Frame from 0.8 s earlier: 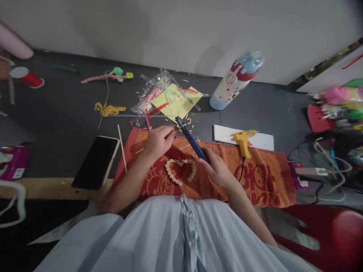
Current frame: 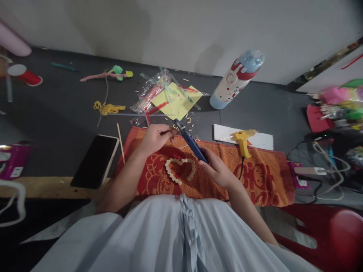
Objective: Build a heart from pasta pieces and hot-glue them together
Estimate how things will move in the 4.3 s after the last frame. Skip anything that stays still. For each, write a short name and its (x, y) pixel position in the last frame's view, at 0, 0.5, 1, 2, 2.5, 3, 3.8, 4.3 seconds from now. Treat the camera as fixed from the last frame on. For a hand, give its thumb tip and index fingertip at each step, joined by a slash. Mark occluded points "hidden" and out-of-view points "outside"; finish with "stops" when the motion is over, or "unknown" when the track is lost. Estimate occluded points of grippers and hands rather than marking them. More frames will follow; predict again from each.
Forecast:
left hand: (179, 130)/(174, 140) (179, 129)/(173, 140) (173, 131)/(176, 132) (176, 132)/(174, 141) (176, 132)/(174, 140) (179, 129)/(173, 140) (182, 132)/(176, 139) (175, 132)/(176, 135)

